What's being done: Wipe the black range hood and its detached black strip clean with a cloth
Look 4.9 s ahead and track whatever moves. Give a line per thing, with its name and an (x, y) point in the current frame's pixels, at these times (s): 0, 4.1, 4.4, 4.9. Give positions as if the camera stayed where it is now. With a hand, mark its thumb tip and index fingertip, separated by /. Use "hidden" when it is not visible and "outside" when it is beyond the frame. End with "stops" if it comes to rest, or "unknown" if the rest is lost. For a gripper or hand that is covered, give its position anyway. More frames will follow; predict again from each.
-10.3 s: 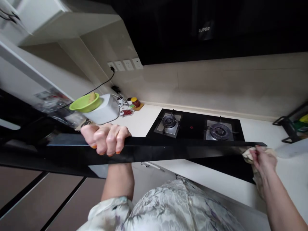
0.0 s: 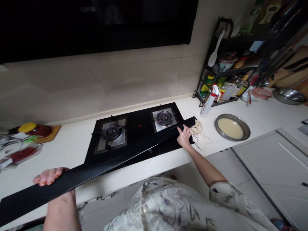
cream wiping cloth: (196, 129) (175, 138) (185, 133) (187, 128)
right hand: (179, 139)/(175, 130) (178, 134)/(172, 131) (186, 127)/(183, 124) (186, 125)/(184, 121)

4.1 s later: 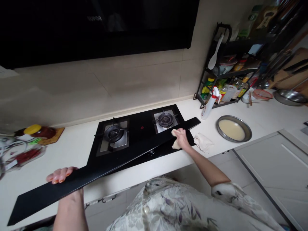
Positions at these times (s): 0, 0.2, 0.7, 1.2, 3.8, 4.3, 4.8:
long black strip: (115, 161) (115, 160) (114, 160) (114, 162) (106, 164) stops
cream wiping cloth: (176, 139) (186, 135) (188, 130) (189, 131) (191, 126) (149, 144) (186, 124)
left hand: (37, 176)/(51, 180) (36, 176)/(52, 180) (39, 177)/(52, 181) (37, 178)/(51, 184) (21, 177)/(31, 187) unknown
right hand: (179, 136)/(173, 132) (187, 129)/(184, 126) (187, 127)/(185, 122) (179, 127)/(182, 123) (182, 123)/(180, 121) (138, 156)/(130, 150) (187, 130)/(183, 121)

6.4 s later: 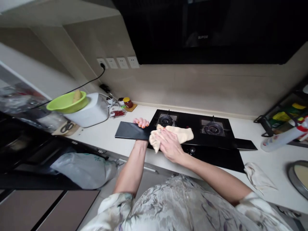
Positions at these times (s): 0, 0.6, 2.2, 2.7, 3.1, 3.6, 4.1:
long black strip: (185, 140) (183, 137) hidden hidden hidden (158, 130) (150, 127)
cream wiping cloth: (171, 135) (162, 133) hidden (228, 141) (204, 138) (242, 151) (181, 136)
left hand: (132, 117)/(138, 127) (141, 114)/(139, 125) unknown

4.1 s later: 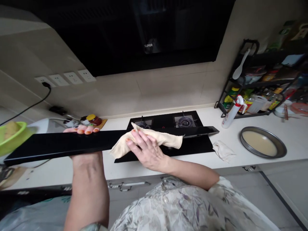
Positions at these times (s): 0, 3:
long black strip: (113, 140) (144, 143)
cream wiping cloth: (147, 139) (107, 143)
left hand: (62, 135)/(73, 137) (74, 136)/(88, 136)
right hand: (141, 150)/(128, 140) (128, 149)/(111, 151)

